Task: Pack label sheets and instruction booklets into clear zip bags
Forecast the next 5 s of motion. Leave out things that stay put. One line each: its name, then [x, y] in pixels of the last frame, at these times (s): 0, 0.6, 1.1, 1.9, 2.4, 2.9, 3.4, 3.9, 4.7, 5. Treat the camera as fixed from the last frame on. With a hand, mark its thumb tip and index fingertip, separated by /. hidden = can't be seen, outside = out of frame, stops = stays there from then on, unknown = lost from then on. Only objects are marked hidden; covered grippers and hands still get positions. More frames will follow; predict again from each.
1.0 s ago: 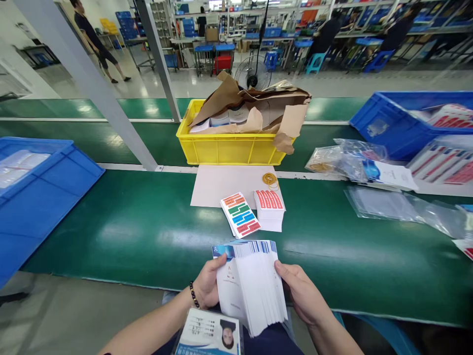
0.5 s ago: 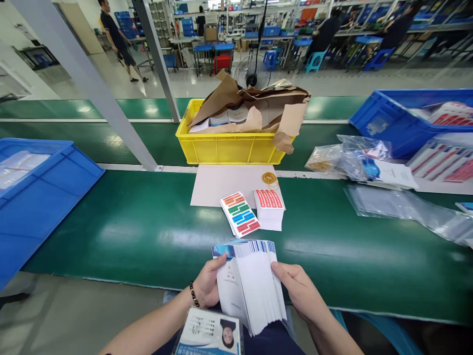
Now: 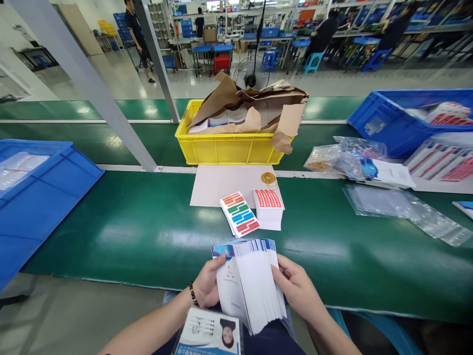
thick stack of blue and white instruction booklets: [249, 283] [246, 283] [249, 285] [248, 283] [245, 282] [246, 284] [243, 280] [240, 278] [242, 284] [243, 285]
right hand: [269, 264]/[260, 263] [299, 259]/[296, 244] [270, 276]/[276, 298] [272, 267]/[270, 291] [292, 267]/[286, 253] [269, 273]/[265, 289] [265, 271]/[276, 292] [286, 266]/[286, 279] [263, 275]/[275, 296] [263, 276]/[276, 296]

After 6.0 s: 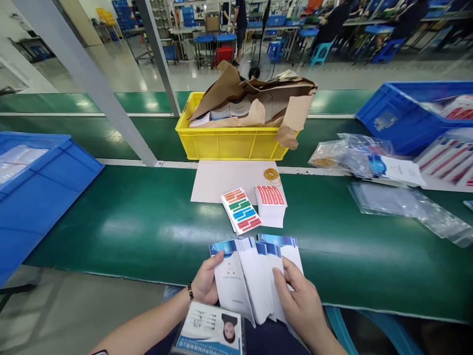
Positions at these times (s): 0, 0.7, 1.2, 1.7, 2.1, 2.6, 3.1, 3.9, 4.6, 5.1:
left hand: [224, 251]/[246, 259] [225, 253]/[240, 256] [223, 253]/[242, 260] [223, 252]/[241, 258] [224, 254]/[243, 259] [224, 253]/[239, 258] [223, 252]/[239, 258] [221, 251]/[240, 256] [220, 252]/[237, 258] [220, 253]/[226, 252]
right hand: [278, 271]/[271, 258] [266, 275]/[265, 293] [263, 273]/[278, 292] [267, 267]/[262, 283] [296, 262]/[294, 246] [263, 274]/[264, 292] [261, 268]/[274, 288] [264, 262]/[257, 275] [291, 258]/[296, 240] [260, 269]/[257, 287]

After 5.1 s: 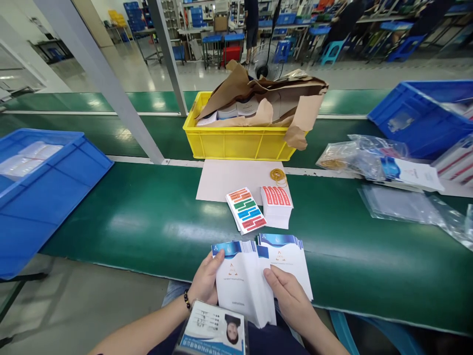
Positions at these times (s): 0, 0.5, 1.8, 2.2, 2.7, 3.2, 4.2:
right hand: [264, 269]/[262, 287] [261, 264]/[272, 284] [281, 264]/[270, 258] [259, 268]/[270, 286] [263, 262]/[268, 287] [275, 261]/[269, 253] [258, 267]/[267, 286]

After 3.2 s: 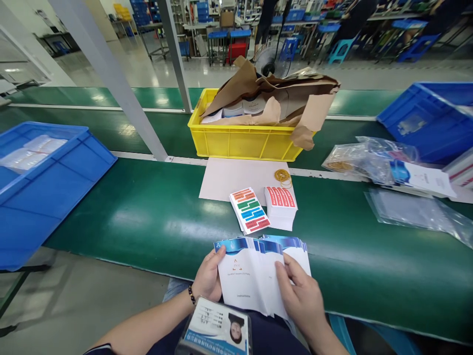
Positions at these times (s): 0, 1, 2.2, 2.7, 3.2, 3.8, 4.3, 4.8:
thick stack of blue and white instruction booklets: [248, 277] [243, 279] [241, 278] [242, 275] [245, 275] [248, 270] [285, 266] [285, 266]
thin bunch of blue and white instruction booklets: hidden hidden hidden hidden hidden hidden [253, 294] [257, 333]
left hand: [225, 247]/[234, 248] [226, 247]/[232, 248] [226, 246]/[230, 249] [226, 244]/[230, 246] [225, 244]/[229, 245] [224, 244]/[234, 246] [235, 254]/[260, 267] [246, 295]/[293, 335]
right hand: [279, 264]/[273, 255] [262, 269]/[271, 288] [306, 260]/[312, 239] [258, 269]/[260, 287] [264, 265]/[272, 286] [284, 280]/[283, 252] [288, 335]/[266, 317] outside

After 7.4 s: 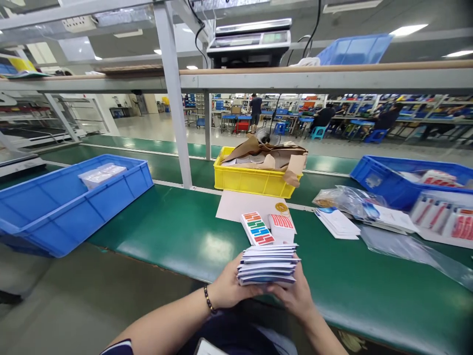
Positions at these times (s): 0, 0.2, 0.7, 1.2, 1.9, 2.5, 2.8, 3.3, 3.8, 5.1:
thick stack of blue and white instruction booklets: [268, 266] [262, 257] [264, 249] [266, 253] [257, 269] [250, 292] [249, 296] [249, 297] [248, 298] [242, 301]
left hand: [263, 290]/[264, 261] [260, 265]/[256, 241] [261, 249]/[251, 220] [251, 238]/[249, 222] [250, 255]/[251, 242] [232, 262]/[246, 266] [231, 262]/[248, 269] [229, 262]/[247, 270] [228, 262]/[248, 271] [225, 263]/[242, 270]
right hand: [265, 280]/[283, 246] [266, 265]/[280, 241] [284, 246]/[282, 231] [286, 247]/[283, 232] [264, 266]/[264, 250] [264, 269]/[263, 288] [264, 273]/[265, 293] [264, 270]/[268, 293] [264, 269]/[269, 291] [274, 269]/[272, 261]

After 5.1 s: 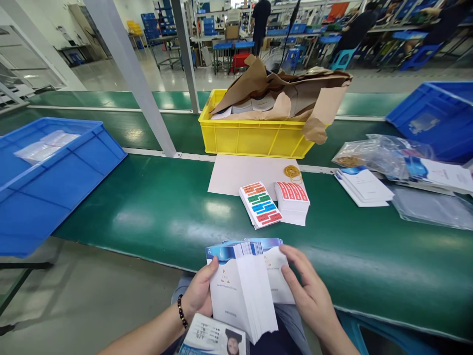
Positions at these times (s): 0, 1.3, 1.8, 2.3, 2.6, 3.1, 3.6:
left hand: [218, 257]/[241, 263] [213, 259]/[233, 262] [216, 262]/[233, 259] [214, 259]/[235, 264] [217, 262]/[230, 261] stops
right hand: [283, 266]/[279, 250] [285, 264]/[287, 248] [257, 282]/[271, 304] [285, 267]/[282, 250] [262, 288]/[253, 297] [259, 285]/[270, 310] [277, 276]/[281, 299]

